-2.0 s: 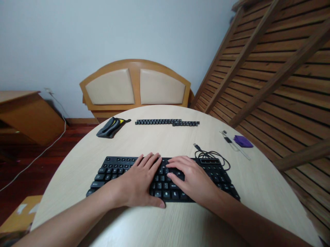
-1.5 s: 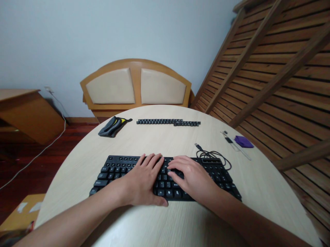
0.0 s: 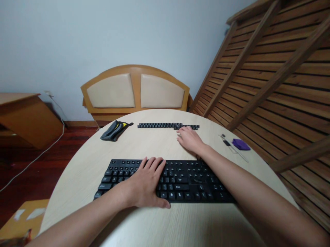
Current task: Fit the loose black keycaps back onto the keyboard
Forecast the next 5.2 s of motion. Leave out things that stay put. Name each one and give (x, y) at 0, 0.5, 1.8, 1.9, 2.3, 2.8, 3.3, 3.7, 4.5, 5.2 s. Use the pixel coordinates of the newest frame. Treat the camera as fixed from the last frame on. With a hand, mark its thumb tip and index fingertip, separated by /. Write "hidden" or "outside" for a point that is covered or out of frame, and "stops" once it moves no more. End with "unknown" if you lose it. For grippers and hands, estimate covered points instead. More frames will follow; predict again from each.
black keycap: (175, 128) (175, 129) (177, 171) stops
right hand: (178, 137)/(177, 133) (176, 131)/(174, 129) (179, 171)/(174, 169) (178, 171)/(173, 169) (178, 173)/(174, 171) (177, 175)/(173, 172) (177, 175)/(173, 172) (176, 175)/(173, 173) (176, 175)/(173, 174) (173, 161)/(174, 166)

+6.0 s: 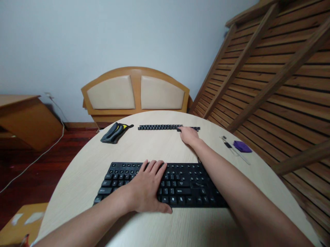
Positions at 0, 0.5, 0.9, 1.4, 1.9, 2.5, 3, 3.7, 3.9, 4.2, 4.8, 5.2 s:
black keyboard: (167, 185) (167, 185) (167, 185) (167, 185) (167, 185) (167, 185) (167, 185) (167, 185) (167, 185) (167, 185) (167, 185) (155, 184)
black keycap: (178, 130) (180, 151) (185, 172) (183, 176) (183, 176) (183, 177) (183, 177) (183, 177) (183, 177) (183, 177) (183, 177) (171, 176)
right hand: (178, 133)/(179, 129) (181, 153)/(179, 151) (186, 175)/(180, 170) (186, 178)/(181, 174) (185, 178)/(179, 175) (185, 178)/(181, 175) (186, 178)/(181, 176) (185, 179)/(182, 176) (186, 178)/(182, 177) (185, 177)/(182, 176) (187, 178)/(183, 175) (198, 191)/(188, 160)

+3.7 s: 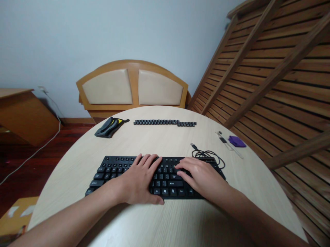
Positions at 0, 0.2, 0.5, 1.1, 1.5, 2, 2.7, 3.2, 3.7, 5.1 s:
black keyboard: (160, 177) (160, 177) (160, 177) (160, 177) (148, 176) (146, 177) (140, 178) stops
black keycap: (176, 170) (176, 170) (176, 170) (176, 170) (165, 169) (165, 169) (165, 169) (165, 169) hidden hidden
black keycap: (178, 125) (178, 125) (178, 125) (178, 125) (178, 125) (178, 125) (181, 125) (177, 136) (171, 153) (166, 169)
left hand: (164, 206)/(163, 159) (164, 204)/(163, 158) (164, 205)/(164, 158) (162, 205)/(163, 158) (146, 203)/(153, 159) (159, 188)/(157, 149) (181, 132)/(179, 125) (176, 132)/(173, 129) (172, 155)/(171, 152) (164, 172)/(166, 169)
right hand: (178, 172)/(175, 170) (179, 171)/(175, 170) (179, 170)/(176, 169) (180, 171)/(176, 169) (191, 183)/(183, 154) (190, 190)/(180, 155) (190, 188)/(180, 156) (190, 189)/(180, 156) (183, 190)/(176, 155) (177, 190)/(171, 162)

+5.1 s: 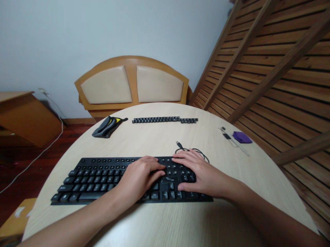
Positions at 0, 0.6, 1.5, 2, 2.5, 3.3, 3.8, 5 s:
left hand: (164, 172)/(166, 169) (162, 172)/(165, 168) (164, 173)/(168, 172) (164, 173)/(167, 170) (164, 173)/(165, 170) (164, 173)/(165, 171) (164, 173)/(165, 171) (165, 173)/(167, 159)
right hand: (178, 191)/(171, 161) (178, 190)/(171, 161) (178, 190)/(171, 162) (178, 190)/(171, 162) (178, 190)/(171, 161) (178, 188)/(171, 161) (177, 189)/(170, 161) (185, 129)/(185, 124)

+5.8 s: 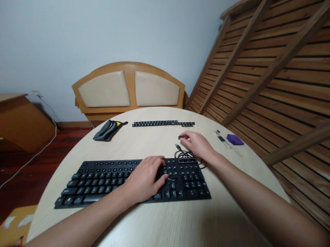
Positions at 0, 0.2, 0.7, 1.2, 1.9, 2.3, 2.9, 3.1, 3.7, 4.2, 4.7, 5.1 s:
black keycap: (180, 137) (178, 155) (172, 168) (171, 170) stops
right hand: (181, 139)/(180, 137) (179, 156)/(176, 153) (173, 170)/(169, 167) (172, 172)/(170, 168) (172, 173)/(171, 170) (171, 172)/(170, 169) (172, 170)/(170, 169) (172, 171)/(170, 170) stops

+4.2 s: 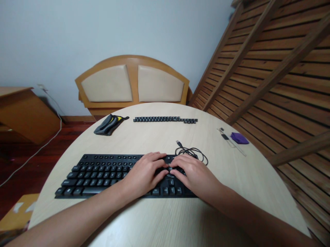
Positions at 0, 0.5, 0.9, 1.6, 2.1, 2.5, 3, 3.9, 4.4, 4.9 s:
black keycap: (185, 122) (185, 122) (185, 122) (185, 122) (185, 122) (185, 122) (190, 131) (174, 166) (172, 166) (175, 162)
right hand: (172, 170)/(171, 169) (172, 170)/(171, 169) (172, 169)/(170, 169) (178, 155)/(176, 156) (188, 129)/(187, 123) (186, 126)/(185, 122) (190, 133)/(189, 132) (173, 166)/(171, 164) (171, 169)/(170, 164) (177, 163)/(174, 159)

